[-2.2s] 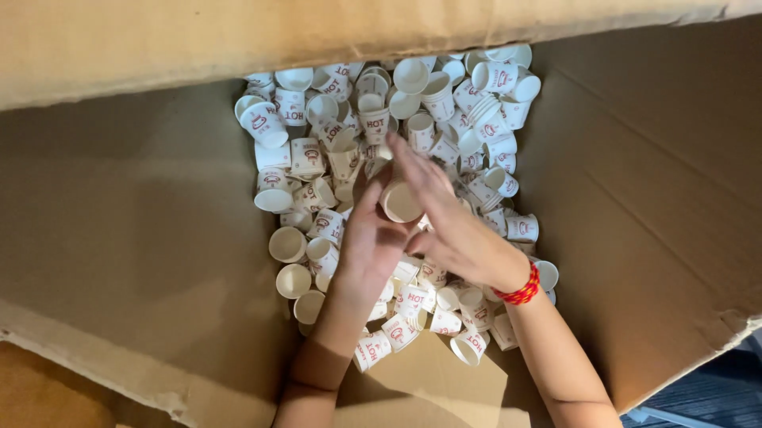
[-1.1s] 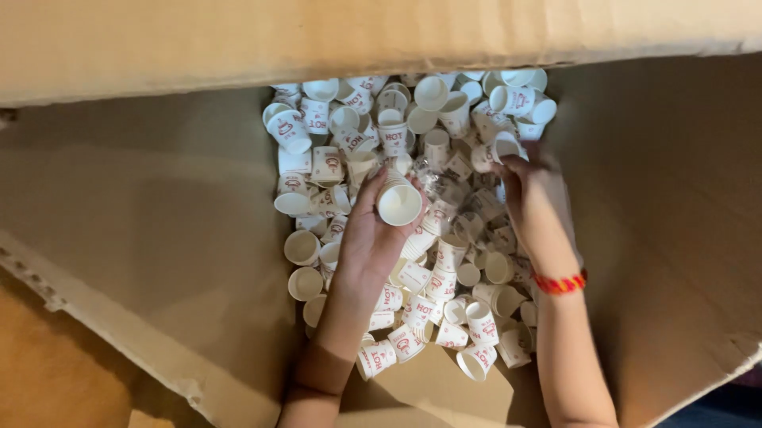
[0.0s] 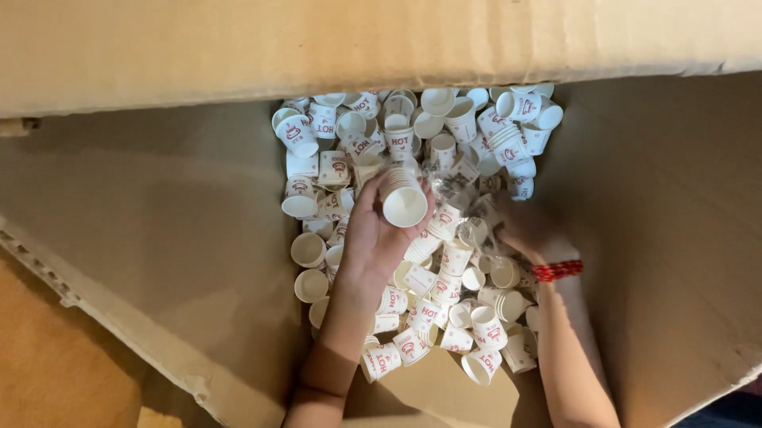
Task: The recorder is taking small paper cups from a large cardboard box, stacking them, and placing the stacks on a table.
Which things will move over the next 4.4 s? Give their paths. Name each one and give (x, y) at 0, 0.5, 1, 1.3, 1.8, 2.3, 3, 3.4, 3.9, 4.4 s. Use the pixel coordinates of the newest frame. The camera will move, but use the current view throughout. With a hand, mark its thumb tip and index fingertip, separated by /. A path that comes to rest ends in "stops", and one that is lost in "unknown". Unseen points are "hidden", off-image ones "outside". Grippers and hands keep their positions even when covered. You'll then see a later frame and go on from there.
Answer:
tall stack of paper cups: (402, 197) (407, 203) (390, 191) (376, 200) (399, 239) (398, 250) (400, 219) (412, 212) (456, 238) (475, 215)
short stack of paper cups: hidden (480, 204) (474, 190) (495, 204) (562, 158) (485, 320) hidden hidden hidden hidden
white printed paper cup: hidden hidden hidden hidden hidden hidden hidden (475, 208) (475, 278) hidden
left hand: (383, 175)/(403, 174) (390, 177)/(406, 178) (364, 165)/(378, 162) (347, 173)/(364, 166) (364, 213)/(378, 202) (367, 220)/(386, 210) (366, 192)/(382, 179) (379, 184)/(398, 172) (421, 182)/(447, 180) (439, 178)/(457, 173)
right hand: (499, 226)/(499, 207) (490, 190)/(495, 186) (504, 185)/(528, 191) (525, 188)/(559, 200) (646, 135)/(653, 157) (514, 297)/(531, 301) (486, 210)/(491, 185) (472, 222)/(472, 214) (490, 311)/(491, 298) (509, 296)/(500, 256)

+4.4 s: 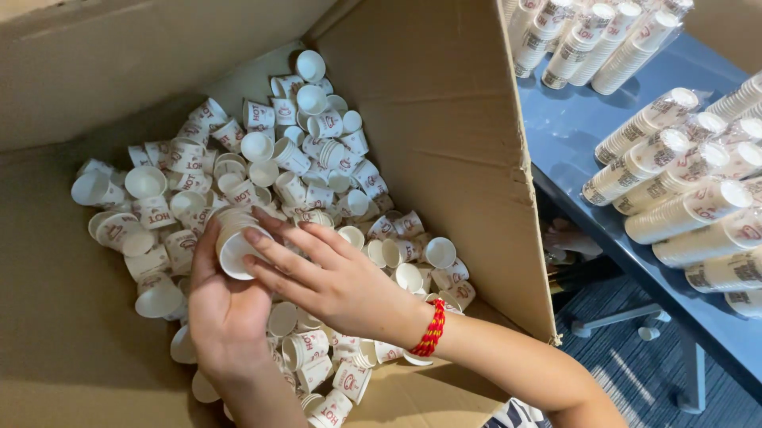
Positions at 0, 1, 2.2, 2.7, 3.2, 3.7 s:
tall stack of paper cups: (242, 241) (228, 242) (237, 253) (283, 248) (314, 247) (314, 242)
white printed paper cup: hidden hidden (344, 264) (336, 244) hidden hidden
left hand: (209, 227)/(227, 216) (195, 216)/(220, 210) (206, 233)/(223, 222) (248, 234)/(265, 224) (286, 220)/(296, 206) (287, 223)/(303, 216)
right hand: (295, 291)/(252, 262) (290, 293)/(255, 270) (346, 260)/(343, 253) (357, 247)/(340, 230) (344, 253)/(312, 205) (388, 275)/(389, 279)

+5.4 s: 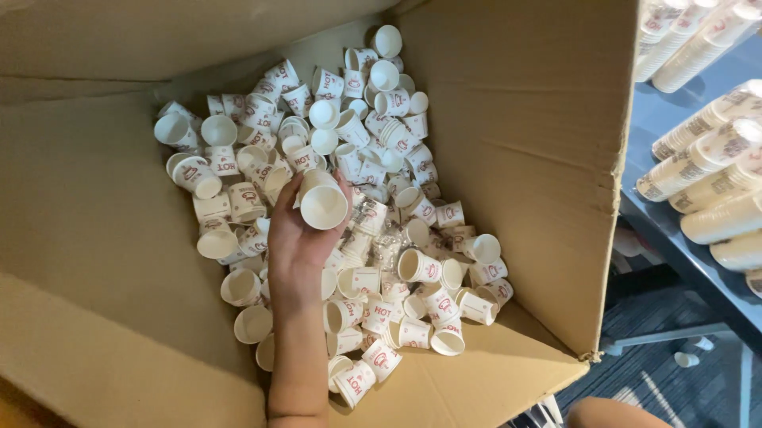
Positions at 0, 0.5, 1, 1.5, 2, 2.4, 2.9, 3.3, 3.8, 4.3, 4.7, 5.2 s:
tall stack of paper cups: (321, 200) (318, 199) (321, 200) (323, 195) (329, 197) (350, 193) (368, 198) (358, 182) (347, 198) (387, 202) (350, 200) (357, 204)
white printed paper cup: (449, 215) (449, 215) (449, 215) (449, 215) (437, 206) (399, 189) (380, 208) hidden hidden hidden hidden hidden
white printed paper cup: hidden hidden hidden hidden hidden hidden hidden hidden (404, 215) (388, 231) hidden hidden
left hand: (296, 175)/(319, 169) (296, 172)/(317, 164) (298, 172)/(318, 164) (297, 169)/(318, 165) (305, 171)/(324, 165) (315, 175)/(331, 168) (336, 176)/(352, 169) (322, 174)/(346, 169) (319, 174)/(339, 172) (368, 172)/(385, 174) (331, 166)/(364, 169) (331, 175)/(352, 172)

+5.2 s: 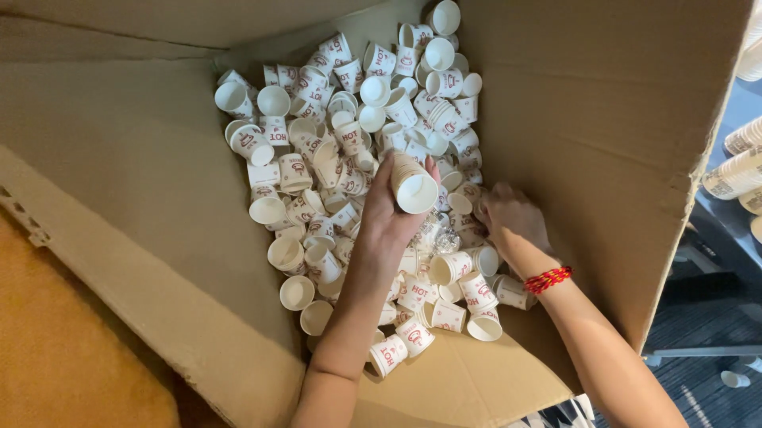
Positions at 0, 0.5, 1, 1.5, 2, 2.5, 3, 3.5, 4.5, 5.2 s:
tall stack of paper cups: (411, 184) (418, 183) (419, 180) (414, 183) (410, 186) (417, 185) (431, 187) (440, 178) (417, 186) (420, 189)
white printed paper cup: hidden (477, 195) (439, 197) hidden hidden hidden hidden hidden hidden hidden
white printed paper cup: hidden hidden hidden hidden hidden (475, 198) (454, 213) hidden hidden hidden
left hand: (389, 152)/(409, 151) (394, 151)/(413, 154) (399, 151)/(419, 153) (395, 152)/(412, 154) (390, 154)/(406, 156) (394, 153)/(409, 157) (418, 156)/(426, 156) (426, 156)/(444, 148) (389, 177)/(412, 156) (389, 180)/(426, 168)
right hand: (484, 216)/(486, 209) (479, 206)/(478, 184) (438, 216)/(445, 201) (420, 228)/(433, 181) (462, 222)/(466, 200) (492, 202)/(482, 173) (465, 203)/(469, 190) (445, 245)/(468, 203) (467, 234)/(477, 242) (468, 235)/(474, 242)

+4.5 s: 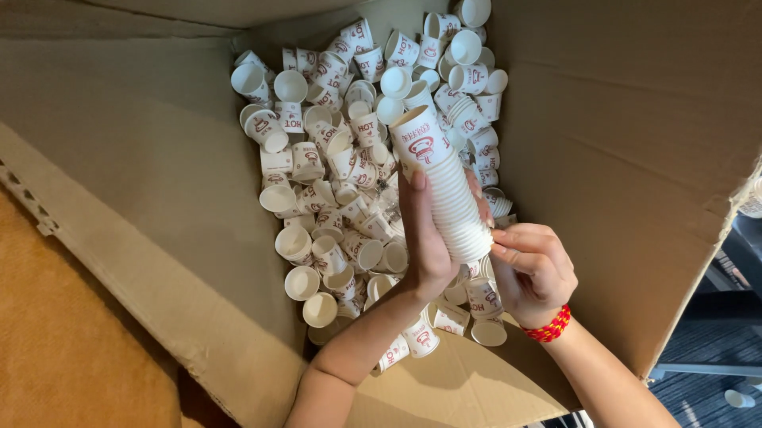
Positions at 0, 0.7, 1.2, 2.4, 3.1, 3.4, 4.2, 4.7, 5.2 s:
tall stack of paper cups: (443, 187) (446, 191) (446, 191) (448, 192) (448, 192) (448, 192) (452, 202) stops
left hand: (417, 176)/(440, 156) (417, 179)/(454, 169) (420, 179)/(452, 171) (424, 179)/(448, 165) (422, 181)/(444, 160) (424, 183)/(444, 163) (428, 193)/(449, 173) (433, 194)/(453, 174) (435, 202)/(454, 176)
right hand: (489, 240)/(502, 249) (491, 241)/(498, 248) (488, 243)/(498, 253) (489, 245)/(488, 246) (491, 239)/(492, 240) stops

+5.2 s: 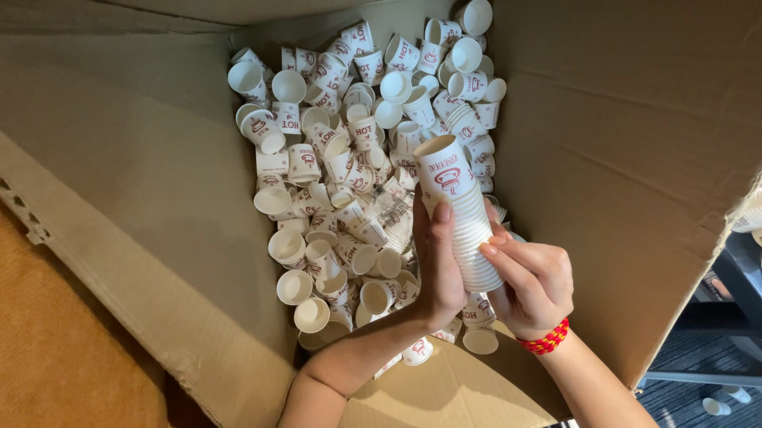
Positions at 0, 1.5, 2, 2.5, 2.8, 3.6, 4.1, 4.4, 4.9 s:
tall stack of paper cups: (460, 214) (462, 217) (461, 219) (463, 219) (465, 222) (466, 222) (470, 223) (470, 223) (449, 187)
left hand: (439, 210)/(457, 184) (447, 215)/(465, 193) (451, 221)/(463, 192) (452, 221)/(466, 194) (456, 225)/(468, 198) (459, 226)/(467, 193) (464, 226)/(469, 192) (465, 226)/(466, 189) (432, 183)/(450, 153)
right hand: (484, 252)/(490, 247) (486, 251)/(487, 244) (484, 261)/(485, 242) (489, 259)/(487, 241) (487, 264)/(489, 240) (488, 259)/(490, 238) (480, 267)/(490, 236) (484, 257)/(490, 231) (475, 245)/(497, 181)

